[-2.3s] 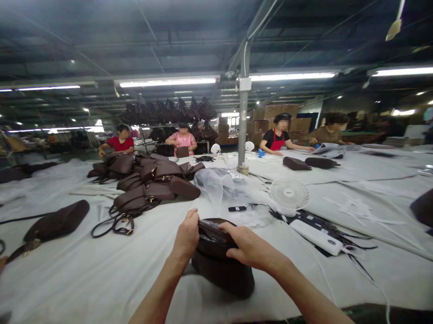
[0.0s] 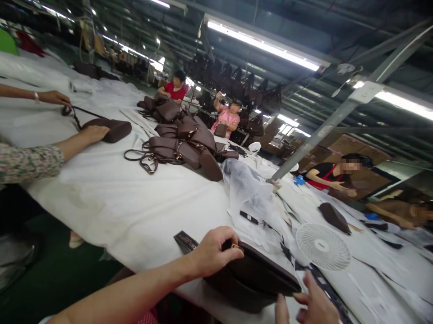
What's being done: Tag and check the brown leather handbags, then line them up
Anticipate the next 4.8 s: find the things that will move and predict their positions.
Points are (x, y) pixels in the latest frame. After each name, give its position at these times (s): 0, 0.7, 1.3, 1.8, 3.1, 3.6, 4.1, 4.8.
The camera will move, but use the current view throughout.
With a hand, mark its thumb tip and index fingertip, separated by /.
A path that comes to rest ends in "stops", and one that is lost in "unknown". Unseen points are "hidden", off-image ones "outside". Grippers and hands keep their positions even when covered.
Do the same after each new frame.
brown leather handbag with black tag: (249, 277) (234, 274) (243, 275) (258, 286) (261, 294) (264, 285) (250, 274) (255, 268)
left hand: (242, 255)/(238, 252) (226, 263)/(239, 244) (241, 278)/(249, 270) (251, 294)/(267, 279) (266, 308)/(271, 299) (267, 307)/(273, 267) (246, 286)/(264, 274) (248, 273)/(246, 257)
right hand: (274, 287)/(297, 267) (252, 261)/(250, 254) (258, 271)/(256, 268) (268, 286)/(272, 270) (283, 296)/(280, 303) (271, 286)/(274, 304) (253, 278)/(259, 301) (242, 254)/(242, 268)

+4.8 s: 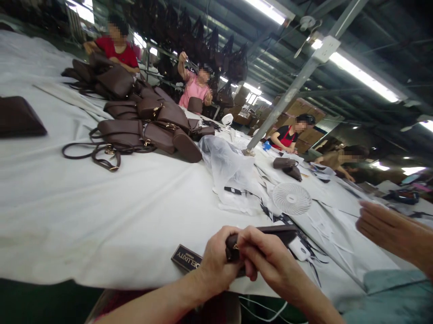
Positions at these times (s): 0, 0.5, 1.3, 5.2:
brown leather handbag with black tag: (254, 249) (235, 253) hidden hidden
left hand: (246, 254)/(242, 238) (225, 247)/(232, 226) (208, 248)/(225, 237) (159, 239)/(165, 226)
right hand: (241, 242)/(244, 256) (257, 265)/(251, 233) (177, 164)/(165, 152) (219, 242)/(232, 216)

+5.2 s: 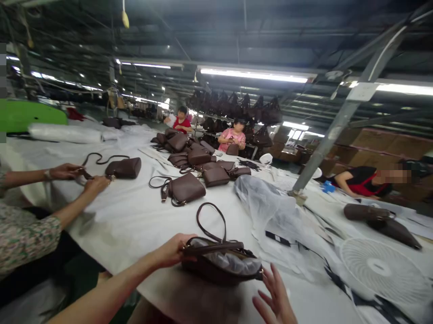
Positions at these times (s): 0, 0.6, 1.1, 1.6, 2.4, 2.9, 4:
brown leather handbag with long strap and gold charm: (222, 264) (264, 299) (275, 295) (256, 285) (267, 285) (263, 287) (254, 281)
left hand: (200, 262)/(205, 252) outside/(268, 301) (232, 306)/(251, 278) (232, 228)/(247, 219) (234, 252)/(248, 234) (224, 238)/(241, 235) (210, 224)/(205, 230)
right hand: (258, 290)/(274, 264) (286, 296)/(281, 266) (308, 300)/(286, 265) (277, 281)/(275, 259) (319, 275)/(307, 267) (329, 313)/(318, 297) (324, 319)/(317, 306)

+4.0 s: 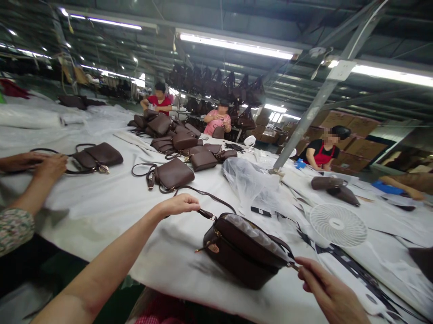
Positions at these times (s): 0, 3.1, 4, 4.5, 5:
black brand hang tag: hidden hidden (215, 231) (238, 237) (228, 231)
left hand: (202, 208)/(197, 214) (202, 310)/(205, 295) (213, 234)/(218, 229) (215, 222)/(222, 218) unknown
right hand: (301, 271)/(295, 261) (200, 316)/(200, 268) (212, 219)/(216, 226) (221, 207)/(227, 215) (219, 207)/(224, 212)

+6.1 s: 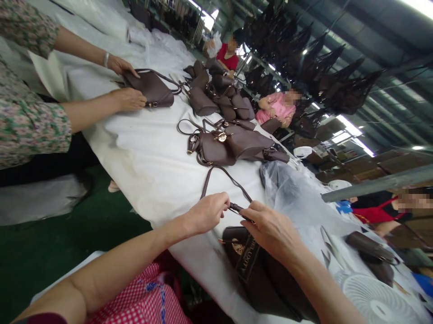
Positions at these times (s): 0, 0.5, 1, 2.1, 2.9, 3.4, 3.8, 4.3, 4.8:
brown leather handbag with long strap and gold charm: (271, 277) (271, 276) (271, 274) (270, 277) (279, 275) (271, 270) (262, 262) (256, 250) (252, 253)
black brand hang tag: (248, 258) (239, 231) (239, 230) (241, 232) (239, 233) (231, 241) (237, 208) (232, 204) (184, 204)
left hand: (225, 208)/(229, 213) (243, 220)/(240, 209) (245, 215)/(245, 214) (244, 214)/(241, 217) (243, 208)/(240, 209) (234, 195)/(234, 200) (224, 191)/(226, 199) (231, 207)/(235, 212) (175, 203)/(178, 207)
right hand: (245, 218)/(244, 221) (246, 215)/(245, 223) (249, 214)/(246, 221) (249, 215)/(251, 225) (237, 245)/(235, 252) (237, 234)/(233, 237) (243, 212)/(242, 217) (240, 207)/(235, 207) (256, 221)/(256, 205)

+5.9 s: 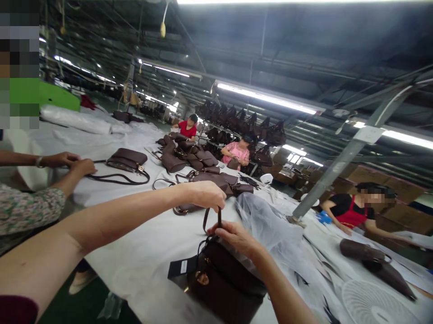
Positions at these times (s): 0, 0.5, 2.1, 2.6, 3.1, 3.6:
brown leather handbag with long strap and gold charm: (229, 283) (229, 282) (234, 279) (224, 268) (217, 271) (213, 264)
left hand: (218, 210)/(215, 213) (219, 202)/(215, 205) (258, 213)/(249, 211) (230, 184)/(228, 195) (242, 192)/(235, 198) (247, 201)/(238, 198)
right hand: (212, 229)/(208, 233) (210, 237)/(205, 230) (249, 224)/(250, 203) (244, 229)/(240, 233) (273, 228)/(272, 237) (251, 208)/(250, 214)

